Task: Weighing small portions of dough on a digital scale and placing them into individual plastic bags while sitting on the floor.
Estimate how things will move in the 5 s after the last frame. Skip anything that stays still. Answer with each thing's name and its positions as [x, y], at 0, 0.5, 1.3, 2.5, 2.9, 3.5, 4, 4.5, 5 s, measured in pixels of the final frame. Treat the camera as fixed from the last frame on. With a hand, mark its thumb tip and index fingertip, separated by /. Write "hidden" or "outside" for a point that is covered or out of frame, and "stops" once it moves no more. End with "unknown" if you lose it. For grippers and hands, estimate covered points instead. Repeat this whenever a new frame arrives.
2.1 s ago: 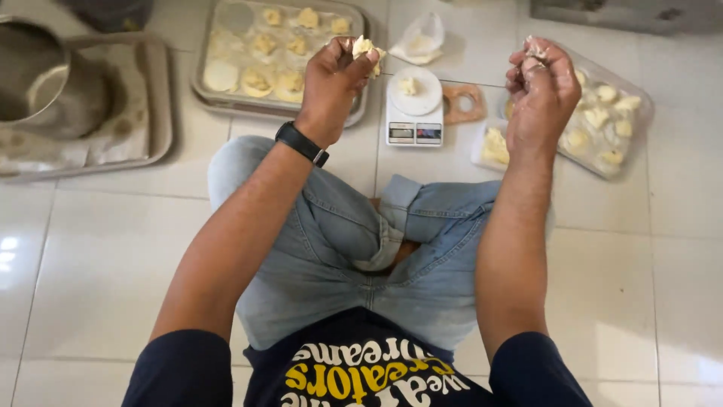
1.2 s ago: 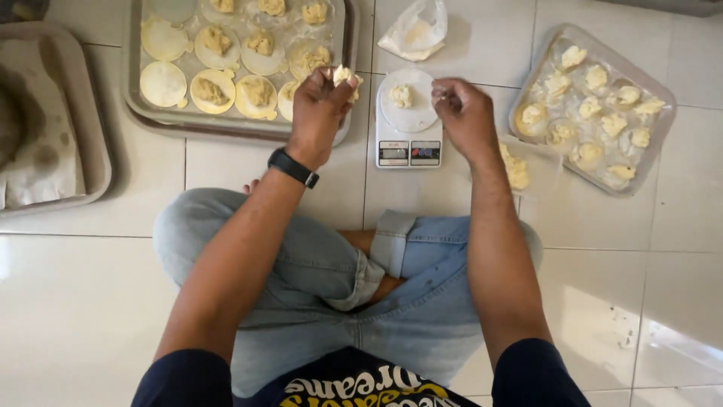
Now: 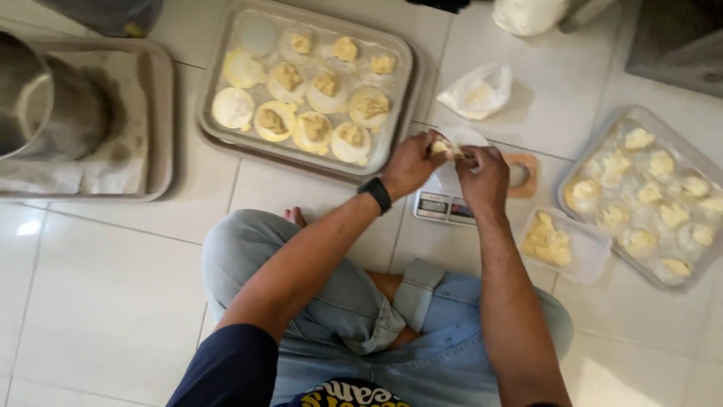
sticky yellow dough lump: [443, 148] [445, 159] hidden hidden hidden [443, 161] stops
left hand: [445, 157]/[444, 146] [446, 169]/[453, 149] [440, 184]/[459, 152] [437, 186]/[459, 155] [437, 186]/[458, 155] [445, 168]/[457, 136] [440, 188]/[461, 149] [438, 184]/[457, 148] [440, 175]/[452, 148]
right hand: [457, 159]/[462, 150] [472, 155]/[471, 149] [474, 155]/[470, 148] [477, 153]/[474, 145] [489, 148]/[487, 139] [483, 148]/[480, 141] [479, 150]/[477, 139] [482, 150]/[481, 137] [483, 151]/[483, 140]

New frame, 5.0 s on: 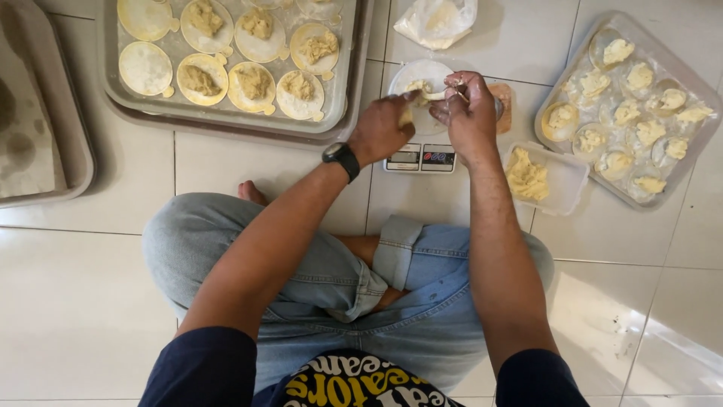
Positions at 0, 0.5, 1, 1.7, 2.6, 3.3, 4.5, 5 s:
sticky yellow dough lump: [407, 114] [410, 105] [405, 101] [407, 97] [406, 90] [409, 90] [413, 94] [406, 73]
left hand: [404, 127]/[415, 92] [416, 114]/[416, 91] [410, 108]/[411, 95] [413, 104]/[413, 97] [410, 96]/[416, 91] [413, 99]/[421, 91] [419, 105]/[424, 99] [418, 81]/[421, 75]
right hand: [450, 94]/[450, 80] [438, 104]/[431, 80] [431, 117]/[427, 75] [428, 110]/[428, 90] [446, 110]/[433, 92] [437, 104]/[436, 96] [449, 102]/[446, 90] [458, 97]/[454, 84]

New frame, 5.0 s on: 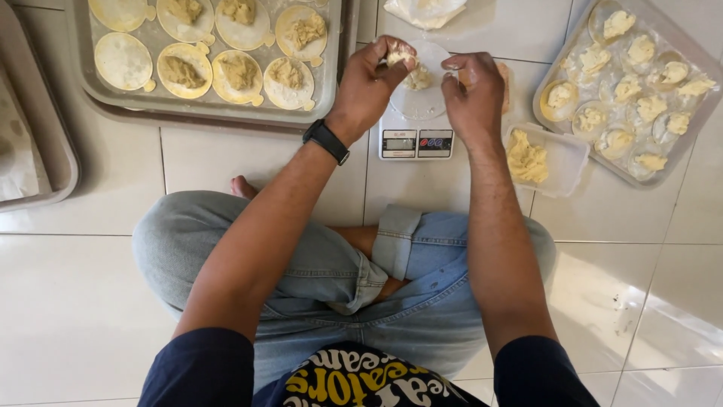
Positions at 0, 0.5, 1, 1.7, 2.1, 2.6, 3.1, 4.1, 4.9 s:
small yellow dough portion: [418, 78] [418, 78] [418, 78] [418, 78] [418, 78] [418, 80] [428, 75] [212, 41] [44, 68]
sticky yellow dough lump: [398, 58] [398, 58] [395, 56] [396, 55] [395, 54] [395, 57] [393, 56] [60, 17] [19, 60]
left hand: [411, 66]/[413, 60] [409, 66]/[410, 58] [407, 63]/[406, 56] [407, 63]/[408, 55] [406, 63]/[407, 56] [406, 65]/[407, 57] [404, 63]/[405, 55] [76, 23]/[62, 11] [32, 60]/[17, 49]
right hand: [452, 82]/[448, 68] [457, 79]/[456, 66] [454, 81]/[455, 63] [449, 83]/[452, 62] [406, 98]/[427, 64] [415, 91]/[430, 56] [439, 79]/[440, 60] [249, 52]/[236, 16] [122, 68]/[74, 39]

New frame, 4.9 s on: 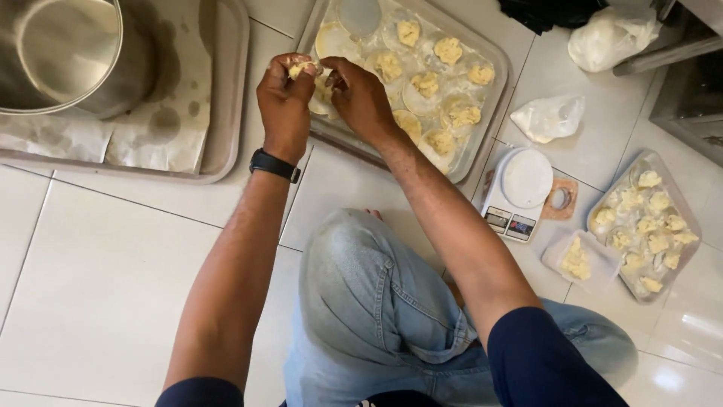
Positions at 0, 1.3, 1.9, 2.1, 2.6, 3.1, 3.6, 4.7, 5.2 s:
small yellow dough portion: [325, 84] hidden [430, 132] stops
sticky yellow dough lump: [302, 69] [388, 81] [639, 243] [624, 272] [597, 278] hidden hidden hidden hidden
left hand: [309, 73]/[308, 62] [397, 88]/[396, 73] [633, 257]/[652, 243] [625, 283]/[632, 268] [591, 285]/[610, 277] [581, 278]/[601, 269] [570, 278]/[589, 266] [567, 274]/[576, 267] [571, 277]/[576, 271]
right hand: [340, 96]/[324, 64] [492, 162]/[488, 142] [623, 296]/[626, 289] [590, 288]/[600, 282] [567, 276]/[567, 268] [591, 275]/[577, 270] [580, 274]/[576, 267] [591, 284]/[594, 276] [600, 283]/[596, 275]

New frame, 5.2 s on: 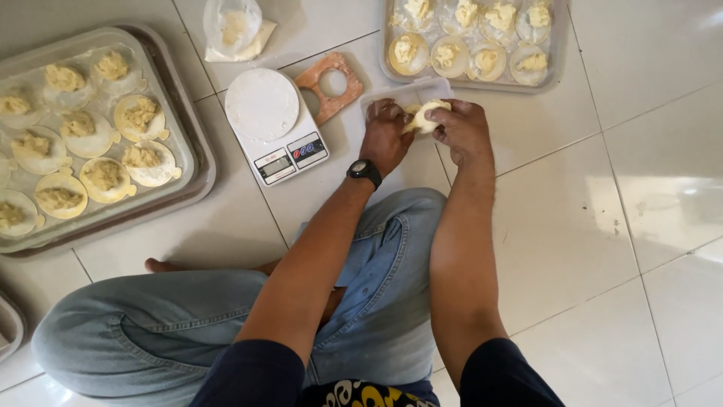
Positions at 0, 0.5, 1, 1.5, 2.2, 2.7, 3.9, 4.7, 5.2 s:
stretchy pale yellow dough piece: [428, 116] [440, 109] [505, 86] [489, 73] [459, 80] [458, 78] [202, 143] [166, 133] [174, 137]
left hand: [415, 130]/[413, 120] [413, 131]/[411, 122] [410, 132]/[410, 117] [419, 137]/[409, 108] [406, 128]/[424, 96] [446, 111]/[435, 53] [232, 152]/[226, 139] [206, 142]/[202, 127] [219, 142]/[214, 131]
right hand: [429, 116]/[434, 105] [449, 101]/[456, 93] [520, 88]/[537, 69] [492, 76]/[514, 55] [463, 82]/[473, 69] [464, 80]/[473, 66] [244, 148]/[227, 114] [227, 140]/[210, 116] [229, 155]/[227, 133]

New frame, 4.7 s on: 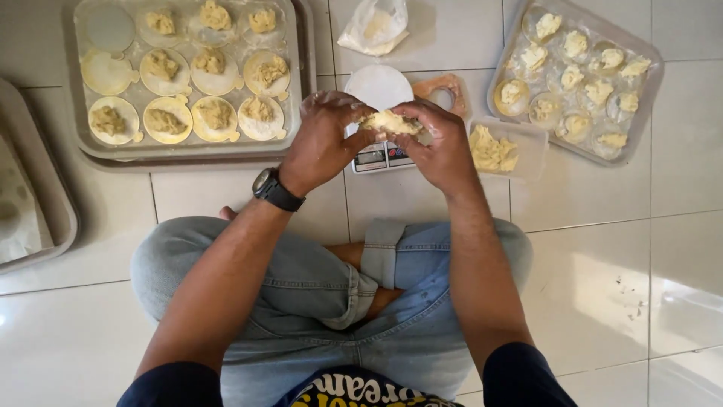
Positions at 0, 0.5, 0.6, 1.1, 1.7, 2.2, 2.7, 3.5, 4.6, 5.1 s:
stretchy pale yellow dough piece: [389, 122] [393, 128] [396, 127] [449, 86] [406, 94] [385, 102] [382, 107] [390, 104] [379, 111] [379, 117]
small yellow dough piece: hidden hidden hidden [395, 150] [356, 101] [356, 100] [357, 101] [357, 100] [365, 101] [359, 105]
left hand: [378, 134]/[376, 119] [385, 136]/[387, 126] [383, 134]/[387, 127] [391, 155]/[397, 149] [368, 115]/[359, 94] [367, 112]/[362, 94] [369, 113]/[364, 94] [368, 111]/[362, 89] [380, 127]/[359, 75] [363, 122]/[364, 101]
right hand: [390, 136]/[391, 112] [394, 152]/[395, 131] [394, 145]/[396, 128] [457, 94]/[461, 75] [405, 108]/[410, 85] [414, 112]/[408, 71] [404, 102]/[397, 68] [409, 110]/[400, 64] [391, 102]/[394, 70] [403, 111]/[380, 95]

